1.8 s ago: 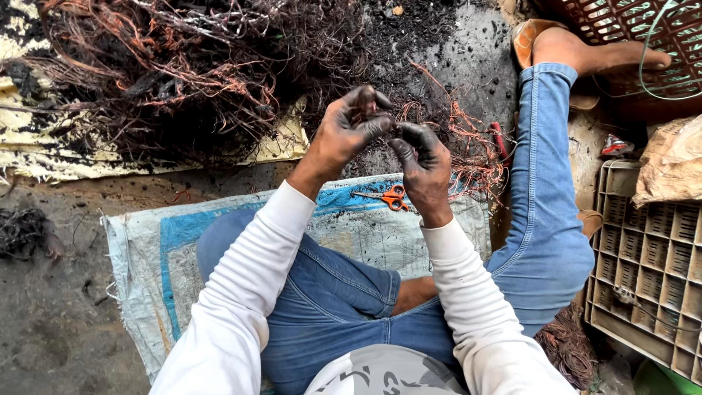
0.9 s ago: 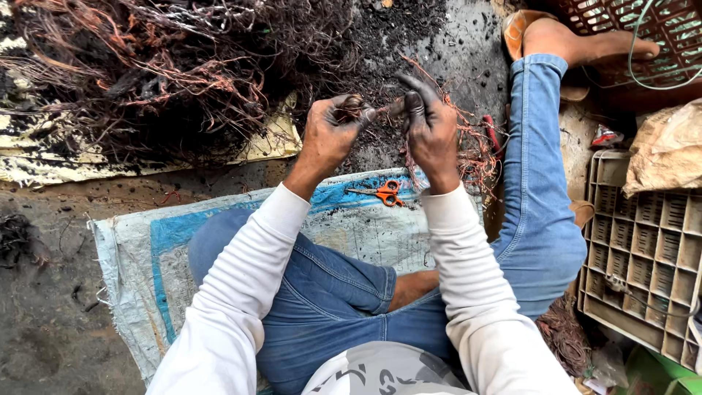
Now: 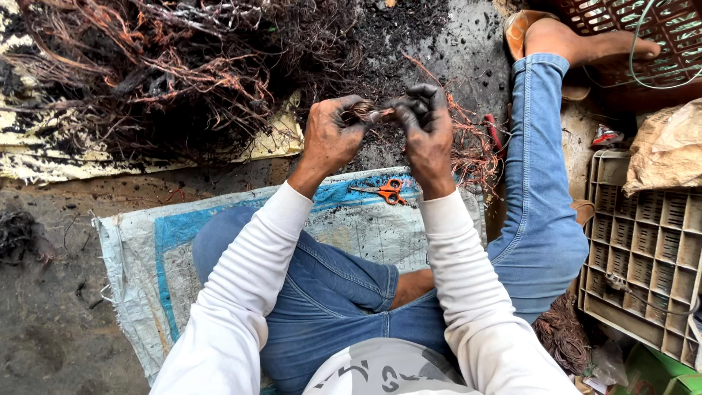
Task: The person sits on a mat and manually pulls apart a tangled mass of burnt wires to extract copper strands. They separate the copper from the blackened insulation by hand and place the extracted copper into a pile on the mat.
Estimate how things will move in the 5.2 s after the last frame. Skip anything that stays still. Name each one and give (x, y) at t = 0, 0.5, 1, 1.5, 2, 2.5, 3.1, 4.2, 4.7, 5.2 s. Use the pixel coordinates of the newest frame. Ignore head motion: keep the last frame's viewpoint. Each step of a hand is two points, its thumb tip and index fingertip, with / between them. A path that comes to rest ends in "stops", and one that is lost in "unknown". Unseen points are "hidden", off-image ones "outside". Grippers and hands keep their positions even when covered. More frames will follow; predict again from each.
small coiled wire bundle: (362, 112) (364, 110) (364, 113) (340, 95) (336, 94) (342, 96) (340, 95) (322, 87) (326, 88) (335, 88)
left hand: (372, 115)/(373, 108) (377, 116)/(378, 111) (376, 112)/(372, 109) (359, 93)/(359, 105) (355, 97)/(357, 97) (357, 98)/(368, 105) (354, 93)/(362, 105) (321, 82)/(334, 102) (330, 85)/(339, 107) (370, 123)/(351, 94)
right hand: (404, 103)/(407, 89) (396, 112)/(396, 106) (415, 106)/(402, 108) (398, 121)/(391, 120) (380, 138)/(385, 119) (385, 121)/(379, 128) (387, 122)/(384, 129) (373, 143)/(369, 134) (389, 135)/(397, 131) (404, 130)/(394, 127)

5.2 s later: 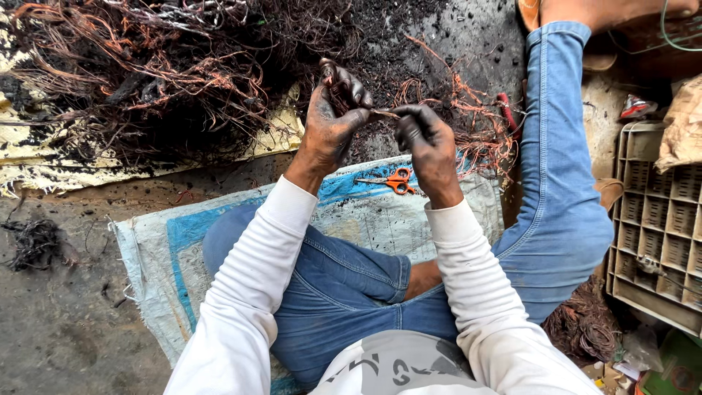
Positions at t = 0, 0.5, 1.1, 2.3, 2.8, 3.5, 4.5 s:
small coiled wire bundle: (331, 81) (363, 101) (356, 98) (353, 101) (383, 109) (362, 120) (374, 104)
left hand: (369, 115)/(348, 87) (389, 119)/(374, 95) (385, 120)/(374, 111) (388, 122)/(377, 109) (393, 134)/(384, 103) (343, 86)/(370, 85) (382, 121)/(393, 114)
right hand: (406, 120)/(396, 117) (417, 113)/(400, 127) (411, 103)/(409, 90) (394, 124)/(401, 112) (396, 110)/(399, 105) (375, 125)/(371, 107) (381, 99)/(387, 92)

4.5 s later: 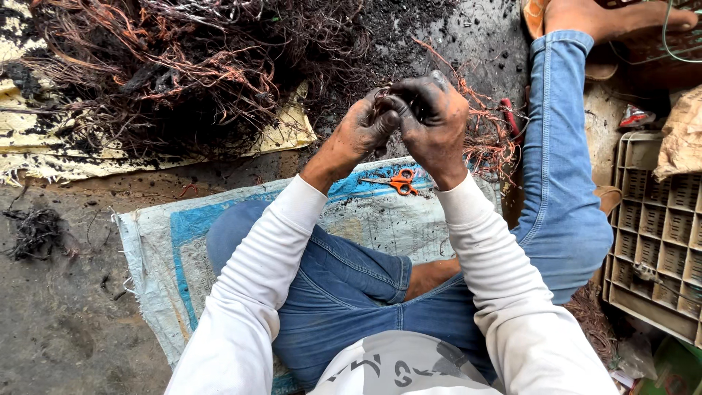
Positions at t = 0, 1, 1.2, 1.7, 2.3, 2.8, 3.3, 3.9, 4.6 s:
small coiled wire bundle: (384, 101) (342, 85) (367, 92) (357, 97) hidden hidden hidden hidden hidden
loose tangle of copper strands: (483, 129) (483, 129) (483, 129) (483, 129) (462, 118) (490, 81) (472, 70) (415, 110) (421, 119)
left hand: (392, 117)/(402, 112) (346, 78)/(355, 93) (376, 94)/(380, 99) (373, 100)/(372, 102) (346, 77)/(338, 113) (347, 70)/(346, 89) (389, 104)/(391, 100) (384, 112)/(381, 103) (381, 109)/(386, 108)
right hand: (391, 96)/(397, 89) (380, 157)/(367, 143) (386, 150)/(378, 143) (403, 145)/(419, 116) (453, 154)/(452, 148) (578, 58)/(568, 43) (551, 58)/(555, 27) (451, 126)/(451, 108) (446, 99)/(442, 88)

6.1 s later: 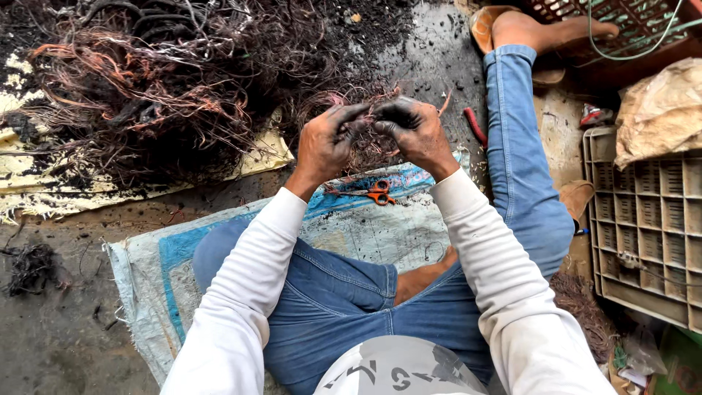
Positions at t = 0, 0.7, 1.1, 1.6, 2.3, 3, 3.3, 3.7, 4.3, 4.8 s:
loose tangle of copper strands: (364, 132) (356, 123) (355, 126) (354, 130) (364, 123) (338, 146) (346, 131) (346, 131) (353, 139) (378, 130)
left hand: (365, 125)/(366, 104) (353, 112)/(349, 100) (354, 116)/(353, 103) (353, 115)/(354, 105) (351, 116)/(347, 83) (341, 132)/(343, 127) (348, 130)/(354, 127) (341, 133)/(338, 127) (332, 126)/(331, 114) (348, 156)/(314, 119)
right hand: (379, 128)/(376, 117) (377, 123)/(371, 104) (373, 118)/(371, 91) (373, 108)/(371, 87) (383, 117)/(381, 102) (363, 128)/(352, 128) (399, 100)/(400, 89) (388, 128)/(407, 88) (389, 119)/(378, 114) (452, 86)/(449, 81)

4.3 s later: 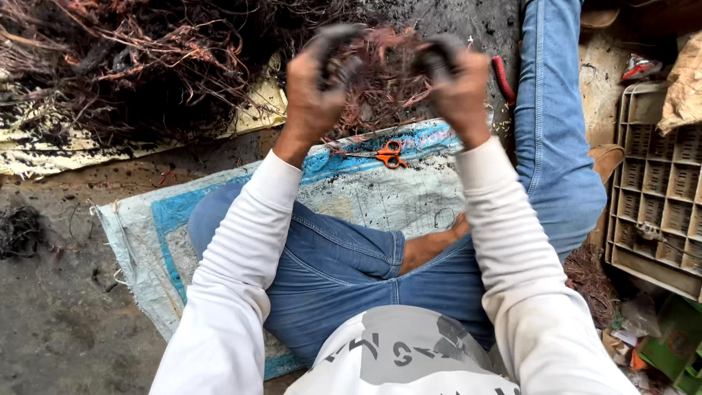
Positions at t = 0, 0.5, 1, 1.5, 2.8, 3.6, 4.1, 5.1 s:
loose tangle of copper strands: (382, 77) (420, 66) (398, 56) (377, 88) (394, 60) (389, 85) (383, 89) (378, 95)
left hand: (358, 58)/(357, 41) (370, 99)/(330, 50) (360, 64)/(343, 58) (368, 80)/(366, 77) (381, 99)/(367, 81) (382, 97)/(379, 88) (379, 94)/(376, 84) (379, 95)/(369, 88)
right hand: (428, 53)/(416, 45) (532, 5)/outside (523, 43)/(528, 15) (414, 101)/(415, 87) (419, 98)/(432, 83) (412, 87)/(423, 69) (400, 89)/(403, 73) (403, 87)/(394, 68)

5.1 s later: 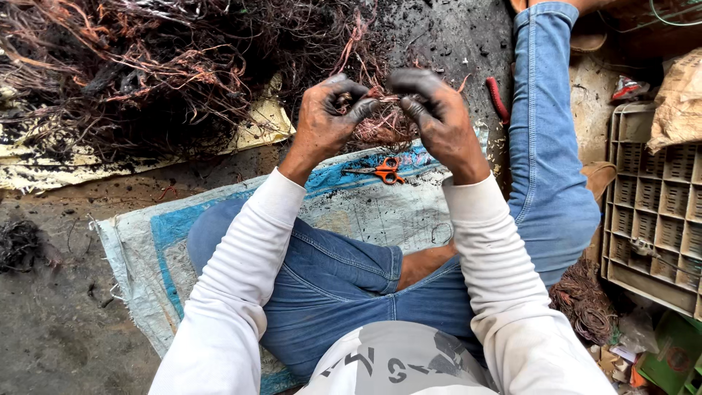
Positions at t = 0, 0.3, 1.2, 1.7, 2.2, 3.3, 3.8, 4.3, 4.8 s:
loose tangle of copper strands: (378, 108) (378, 112) (374, 116) (383, 128) (376, 116) stops
left hand: (380, 107)/(370, 100) (383, 109)/(370, 108) (380, 116)/(376, 105) (382, 148)/(374, 133) (373, 107)/(371, 110) (367, 100)/(363, 96) (364, 95)/(363, 96) stops
right hand: (402, 101)/(394, 82) (396, 105)/(395, 98) (390, 114)/(389, 107) (406, 94)/(400, 96) (393, 105)/(391, 102) (406, 99)/(403, 93) (405, 100)/(407, 93) (388, 97)/(403, 94) (397, 104)/(400, 97)

